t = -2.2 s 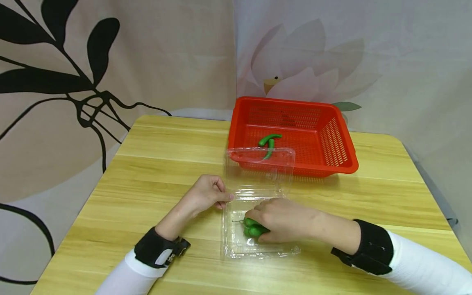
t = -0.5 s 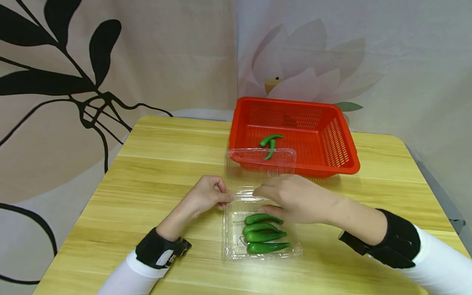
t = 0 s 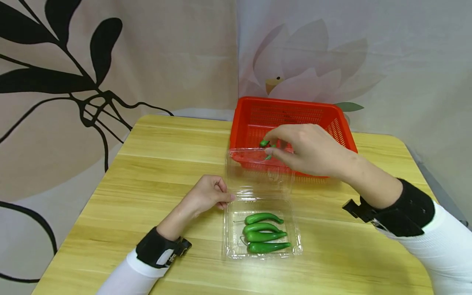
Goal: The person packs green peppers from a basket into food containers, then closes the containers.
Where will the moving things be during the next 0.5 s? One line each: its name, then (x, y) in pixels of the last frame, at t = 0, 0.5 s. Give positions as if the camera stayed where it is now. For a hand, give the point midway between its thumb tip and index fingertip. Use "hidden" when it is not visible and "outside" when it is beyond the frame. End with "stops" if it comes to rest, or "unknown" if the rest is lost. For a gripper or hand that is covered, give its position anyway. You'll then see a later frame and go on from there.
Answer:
right hand: (264, 151) (270, 116)

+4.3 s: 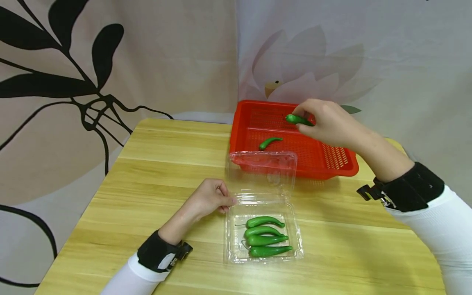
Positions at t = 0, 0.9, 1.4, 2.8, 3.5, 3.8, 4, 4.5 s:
green pepper: (299, 120) (291, 163) (275, 194) (265, 221) (266, 223) stops
right hand: (294, 125) (282, 167) (267, 198) (260, 226) (259, 225) (260, 216) (266, 198) (280, 134)

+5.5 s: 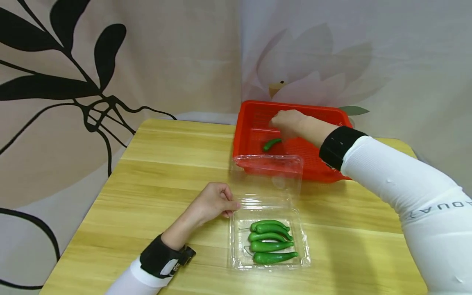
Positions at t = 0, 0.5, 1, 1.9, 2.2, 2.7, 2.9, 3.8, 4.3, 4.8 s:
curved green pepper: (273, 143) (273, 143) (270, 145) (283, 116) (289, 113) (294, 127) (294, 134) (279, 208) (271, 231) (271, 243)
right hand: (273, 135) (269, 146) (269, 146) (280, 121) (287, 115) (294, 132) (294, 139) (279, 209) (271, 234) (269, 243)

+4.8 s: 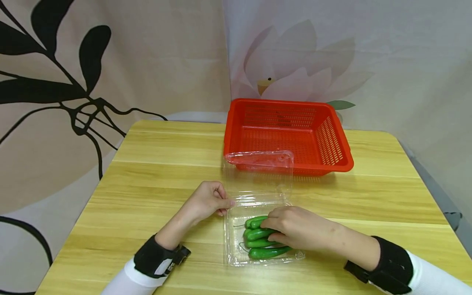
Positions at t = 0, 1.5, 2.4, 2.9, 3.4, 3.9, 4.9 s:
clear plastic clamshell container: (260, 211) (264, 211) (270, 209) (273, 208) (275, 207) (276, 206) (282, 215)
curved green pepper: (263, 234) (286, 232) stops
left hand: (227, 203) (231, 202) (237, 197) (239, 197) (240, 195) (242, 192) (236, 187)
right hand: (263, 235) (273, 219) (308, 158) (303, 154) (305, 156) (309, 161) (320, 204)

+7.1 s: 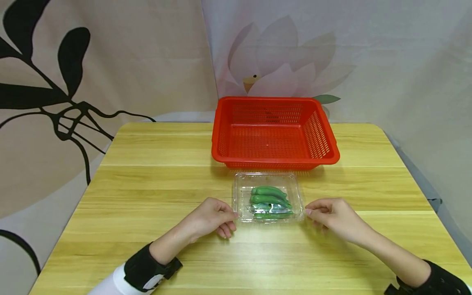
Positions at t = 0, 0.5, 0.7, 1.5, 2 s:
right hand: (301, 212) (298, 217) stops

